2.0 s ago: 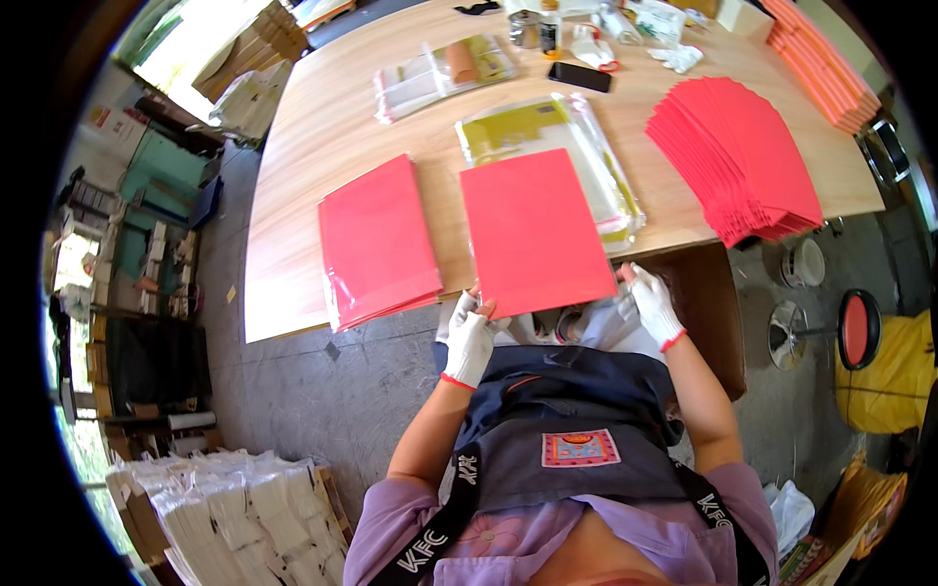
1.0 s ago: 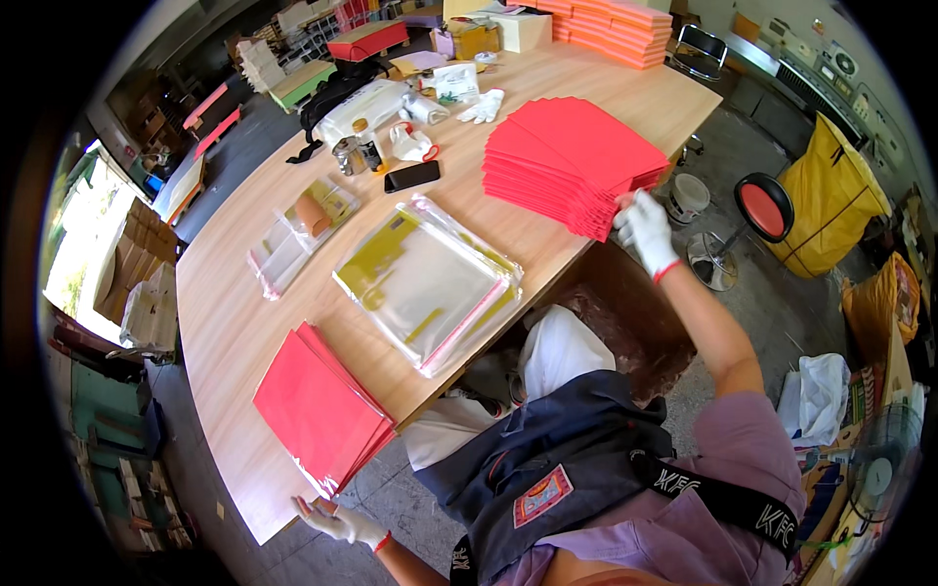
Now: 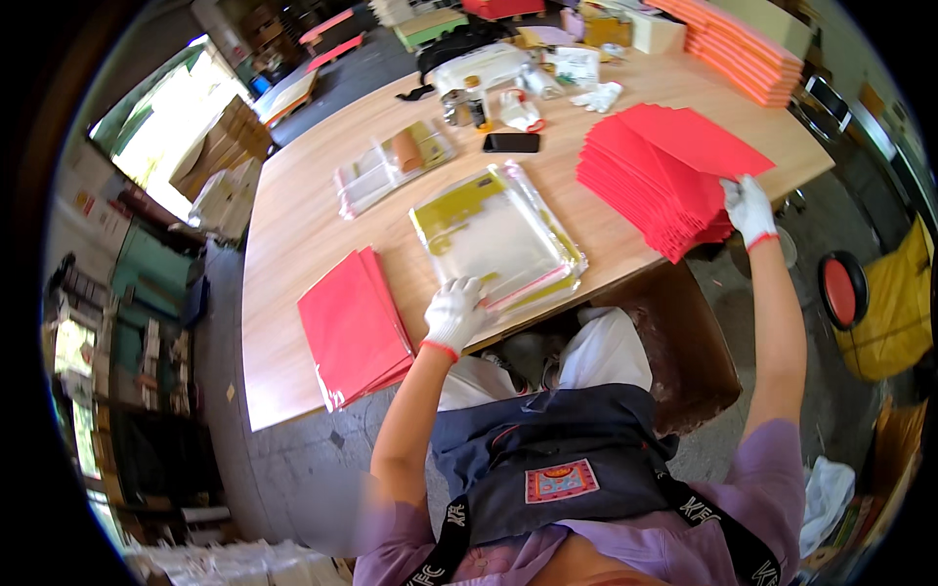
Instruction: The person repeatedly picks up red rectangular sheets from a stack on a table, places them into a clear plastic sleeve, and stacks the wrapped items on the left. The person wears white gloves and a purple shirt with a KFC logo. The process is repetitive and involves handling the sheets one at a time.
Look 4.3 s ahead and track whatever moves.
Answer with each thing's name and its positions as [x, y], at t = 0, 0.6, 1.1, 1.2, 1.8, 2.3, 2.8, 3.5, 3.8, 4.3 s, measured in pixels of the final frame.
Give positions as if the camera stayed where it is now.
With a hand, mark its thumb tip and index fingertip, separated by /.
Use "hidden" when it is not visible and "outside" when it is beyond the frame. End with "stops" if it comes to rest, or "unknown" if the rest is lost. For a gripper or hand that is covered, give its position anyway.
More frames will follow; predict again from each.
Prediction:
red rectangular sheet: [699, 144] [587, 324] [578, 312] [569, 317] [509, 270] [505, 268] [505, 280] [485, 301] [445, 305] [364, 324]
clear plastic sleeve with yellow print: [491, 239] [488, 245] [483, 244] [486, 255] [501, 259] [498, 259] [500, 269] [484, 296] [445, 305] [364, 324]
left hand: [484, 302]/[481, 287] [460, 295]/[463, 284] [467, 291]/[481, 273] [483, 303]/[466, 279] [545, 344]/[553, 340] [489, 364]/[494, 363] [480, 376]/[481, 377] [458, 373]/[449, 364] [410, 378]/[401, 360] [341, 394]/[334, 384]
right hand: [742, 177]/[735, 176] [668, 348]/[657, 342] [649, 349]/[642, 342] [642, 359]/[632, 353] [572, 325]/[558, 323] [507, 366]/[509, 355] [696, 338]/[702, 340] [568, 315]/[579, 321] [525, 348]/[523, 348] [394, 366]/[372, 354]

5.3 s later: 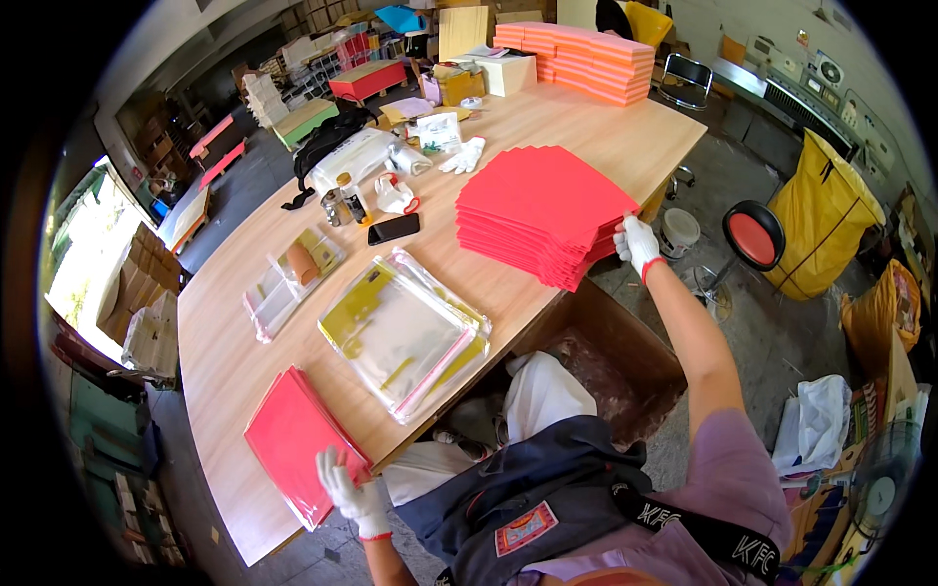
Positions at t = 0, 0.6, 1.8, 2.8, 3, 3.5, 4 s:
red rectangular sheet: [564, 190] [560, 175] [491, 371] [490, 370] [491, 374] [471, 407] [414, 359]
clear plastic sleeve with yellow print: [400, 333] [400, 333] [384, 337] [386, 336] [384, 341] [398, 388] [405, 351]
left hand: [352, 472]/[346, 459] [397, 388]/[389, 380] [373, 388]/[379, 366] [390, 398]/[393, 403] [392, 399]/[393, 401] [445, 399]/[446, 395] [465, 422]/[469, 415]
right hand: [622, 209]/[614, 228] [601, 194]/[598, 194] [574, 368]/[568, 372] [578, 369]/[581, 376] [573, 375]/[569, 380] [547, 399]/[535, 398] [481, 398]/[465, 407]

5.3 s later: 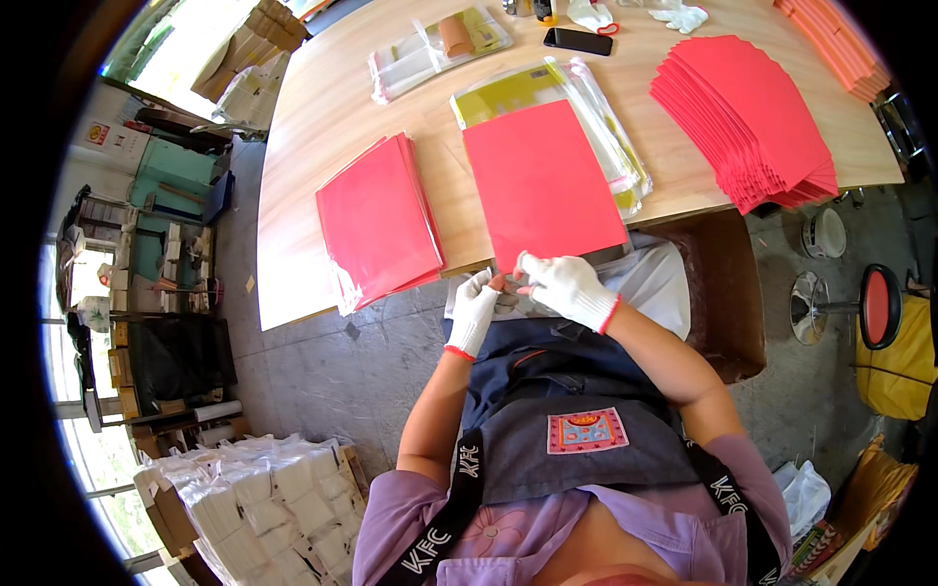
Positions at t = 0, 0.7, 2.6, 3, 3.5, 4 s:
red rectangular sheet: [542, 185] [550, 180] [370, 217] stops
clear plastic sleeve with yellow print: [538, 171] [546, 168] [370, 217] stops
red rectangular sheet: hidden hidden hidden hidden [783, 119] [782, 141]
left hand: [500, 273]/[508, 280] [514, 267]/[522, 274] [338, 294]/[327, 276] [350, 297]/[339, 281] [343, 291]/[318, 272] [490, 234]/[487, 216]
right hand: [531, 286]/[531, 273] [532, 285]/[536, 274] [443, 249]/[452, 253] [704, 256]/[710, 253] [796, 171]/[792, 180] [812, 194]/[810, 188]

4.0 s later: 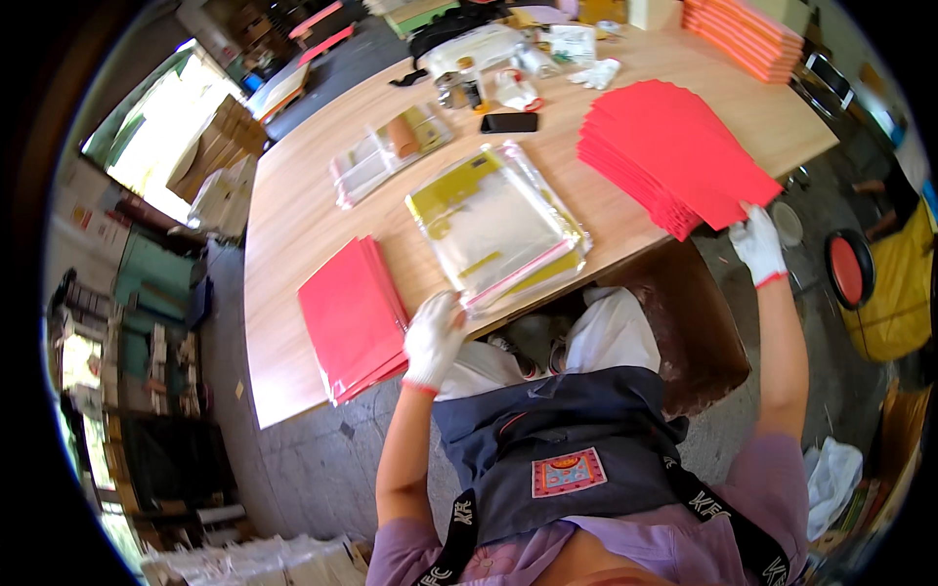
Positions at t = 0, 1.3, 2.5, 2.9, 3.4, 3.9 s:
red rectangular sheet: [703, 161] [588, 291] [584, 303] [591, 320] [590, 279] [584, 289]
clear plastic sleeve with yellow print: [494, 227] [481, 222] [469, 220] [483, 226] [472, 229] [485, 223]
left hand: [459, 315]/[454, 299] [492, 286]/[477, 261] [456, 245]/[457, 237] [488, 260]/[494, 251] [463, 277]/[466, 266] [470, 279]/[475, 272]
right hand: [742, 198]/[740, 194] [653, 326]/[644, 316] [664, 323]/[651, 307] [678, 321]/[662, 308] [659, 305]/[651, 295] [659, 311]/[647, 298]

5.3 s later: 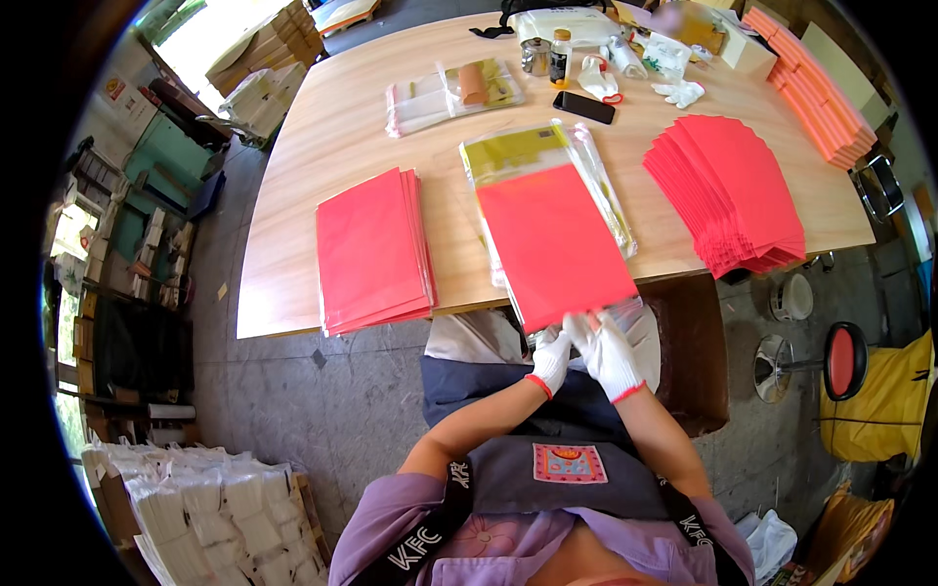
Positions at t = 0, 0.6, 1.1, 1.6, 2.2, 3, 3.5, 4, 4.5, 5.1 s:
red rectangular sheet: [554, 245] [550, 233] [541, 239] [545, 240] [524, 257] [374, 250] stops
clear plastic sleeve with yellow print: [548, 230] [544, 221] [537, 226] [541, 227] [524, 257] [374, 250] stops
red rectangular sheet: hidden hidden hidden hidden hidden hidden [754, 188] [727, 189] [616, 299] [612, 302]
left hand: [569, 328]/[574, 320] [512, 325]/[520, 326] [506, 328]/[509, 334] [514, 331]/[509, 328] [475, 312]/[472, 290] [322, 320]/[302, 305] [411, 289]/[410, 267] [509, 248]/[510, 236] [497, 241]/[503, 233] [528, 261]/[509, 234]
right hand: [601, 314]/[590, 305] [528, 330]/[534, 322] [706, 320]/[704, 328] [622, 318]/[620, 293] [595, 311]/[589, 312] [643, 258]/[639, 251] [778, 236]/[763, 232] [764, 253]/[763, 236] [675, 356]/[666, 341] [658, 370]/[650, 357]

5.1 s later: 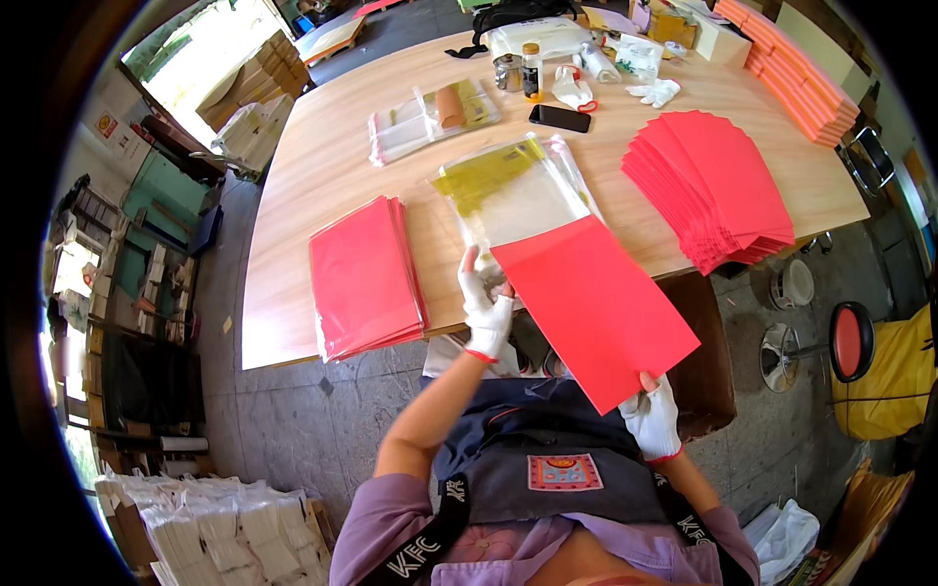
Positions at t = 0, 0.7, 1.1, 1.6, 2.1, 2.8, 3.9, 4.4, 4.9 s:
red rectangular sheet: [595, 309] [540, 251] [524, 246] [520, 249] [521, 250] [446, 269] [366, 278] stops
clear plastic sleeve with yellow print: [513, 220] [535, 238] [521, 235] [516, 237] [517, 238] [448, 269] [366, 278] stops
red rectangular sheet: hidden hidden hidden hidden hidden hidden [738, 179] [732, 166] [665, 243]
left hand: [512, 276]/[491, 252] [556, 330]/[560, 325] [506, 334]/[512, 336] [498, 338]/[503, 344] [498, 341]/[499, 331] [412, 342]/[405, 322] [388, 326]/[383, 313] [463, 299]/[468, 277] [497, 264]/[498, 253]
right hand: [650, 373]/[642, 361] [586, 320]/[576, 310] [529, 340]/[528, 333] [670, 298]/[668, 301] [627, 331]/[626, 304] [532, 326]/[527, 326] [762, 237]/[746, 239] [770, 204]/[754, 198] [741, 284]/[734, 268]

